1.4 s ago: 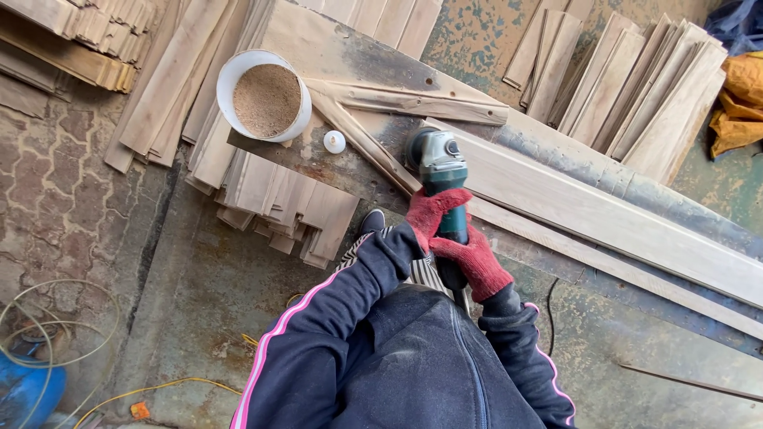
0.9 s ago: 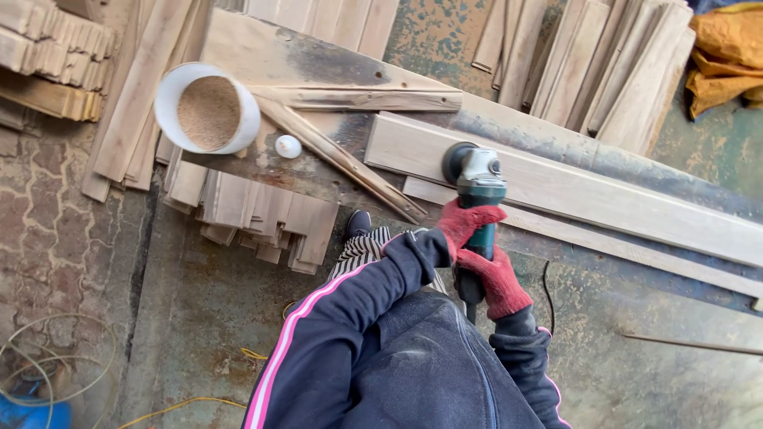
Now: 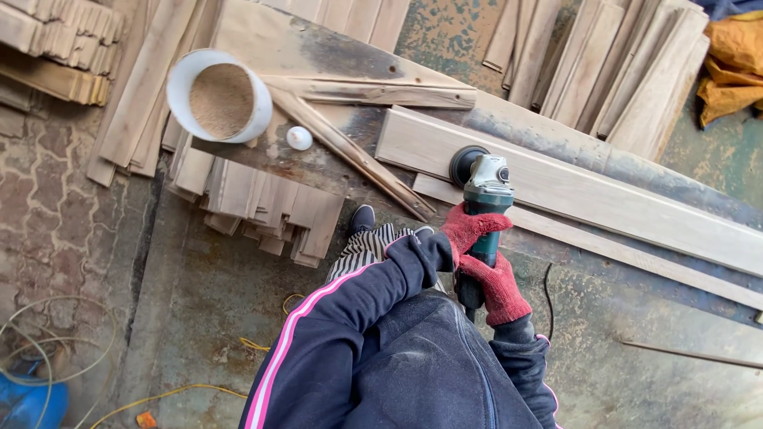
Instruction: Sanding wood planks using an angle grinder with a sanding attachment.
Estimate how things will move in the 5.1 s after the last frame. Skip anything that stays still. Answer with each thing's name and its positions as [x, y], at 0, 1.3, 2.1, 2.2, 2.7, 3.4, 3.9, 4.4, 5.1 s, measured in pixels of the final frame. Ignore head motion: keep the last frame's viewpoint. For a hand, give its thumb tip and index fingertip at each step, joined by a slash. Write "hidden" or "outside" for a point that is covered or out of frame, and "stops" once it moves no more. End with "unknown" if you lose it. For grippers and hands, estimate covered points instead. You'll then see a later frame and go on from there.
teal angle grinder with sanding disc: [486, 203] [506, 218] [518, 223] [505, 217] [445, 196] [460, 195] [576, 223] [564, 204] [434, 161]
left hand: [505, 219]/[489, 207] [525, 237]/[508, 224] [536, 241]/[517, 226] [524, 233]/[506, 220] [470, 211]/[457, 201] [482, 211]/[467, 203] [585, 240]/[565, 228] [577, 217]/[553, 207] [462, 170]/[447, 170]
right hand: [451, 262]/[464, 257] [471, 270]/[483, 267] [481, 271]/[491, 269] [470, 269]/[480, 264] [410, 254]/[428, 247] [429, 247]/[445, 247] [546, 266]/[549, 271] [540, 251]/[544, 254] [424, 218]/[437, 213]

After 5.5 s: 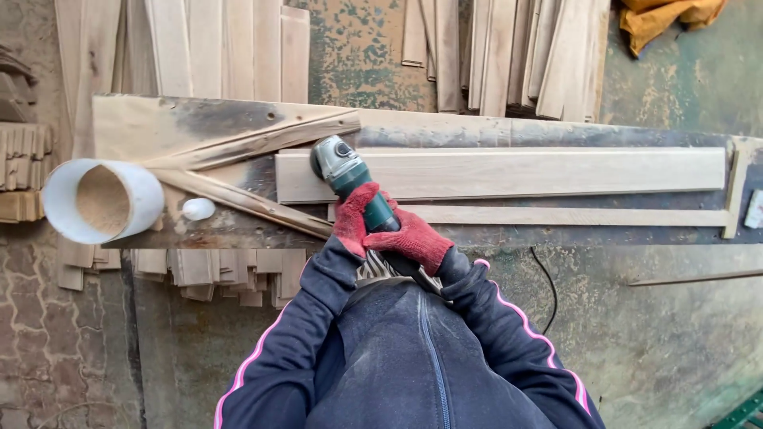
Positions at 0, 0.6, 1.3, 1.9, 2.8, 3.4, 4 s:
teal angle grinder with sanding disc: [354, 184] [523, 179] [451, 171] [545, 183] [501, 184] [511, 187] [603, 195]
left hand: [379, 181]/[375, 185] [541, 191]/[525, 186] [474, 174]/[455, 176] [564, 194]/[554, 191] [520, 195]/[515, 192] [530, 196]/[512, 193] [616, 207]/[594, 199]
right hand: [355, 245]/[370, 229] [506, 230]/[515, 232] [460, 229]/[467, 220] [534, 231]/[540, 234] [493, 238]/[499, 235] [511, 237]/[516, 234] [591, 239]/[589, 242]

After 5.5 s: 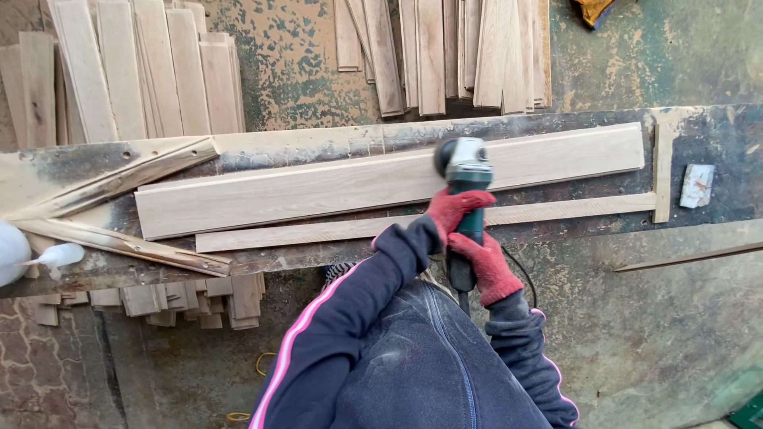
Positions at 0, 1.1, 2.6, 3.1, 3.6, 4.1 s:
teal angle grinder with sanding disc: [469, 186] [476, 175] [477, 183] [407, 192] [283, 215] [382, 195]
left hand: [492, 201]/[479, 193] [496, 186]/[479, 180] [497, 197]/[485, 187] [430, 202]/[421, 194] [312, 213]/[310, 212] [413, 205]/[403, 197]
right hand: [442, 234]/[452, 233] [456, 226]/[464, 223] [454, 237]/[462, 237] [393, 253]/[406, 246] [282, 277]/[303, 260] [377, 256]/[391, 243]

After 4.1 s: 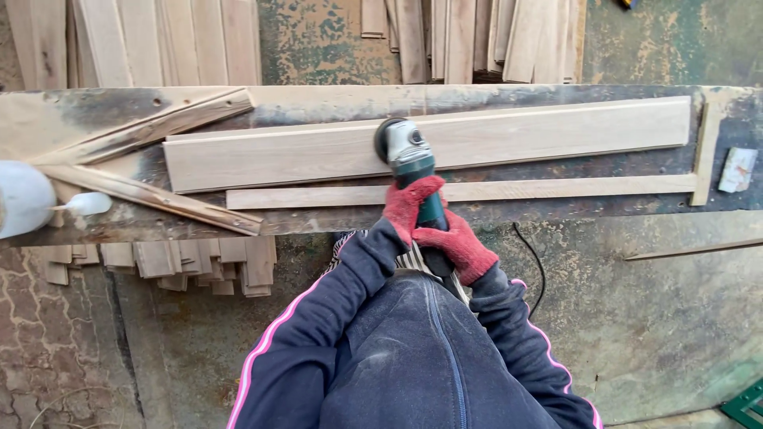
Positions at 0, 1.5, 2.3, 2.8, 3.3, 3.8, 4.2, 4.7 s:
teal angle grinder with sanding disc: [415, 173] [345, 194] [447, 183] [460, 171] [511, 180] [393, 172] [415, 165] [528, 163]
left hand: [447, 184]/[435, 177] [378, 197]/[368, 196] [469, 196]/[456, 188] [484, 180]/[470, 178] [534, 195]/[515, 188] [415, 173]/[406, 176] [436, 167]/[423, 171] [545, 171]/[524, 167]
right hand: [410, 234]/[422, 223] [342, 260]/[358, 239] [434, 240]/[444, 233] [461, 229]/[469, 221] [499, 236]/[505, 232] [402, 235]/[413, 223] [422, 221]/[431, 214] [522, 213]/[526, 215]

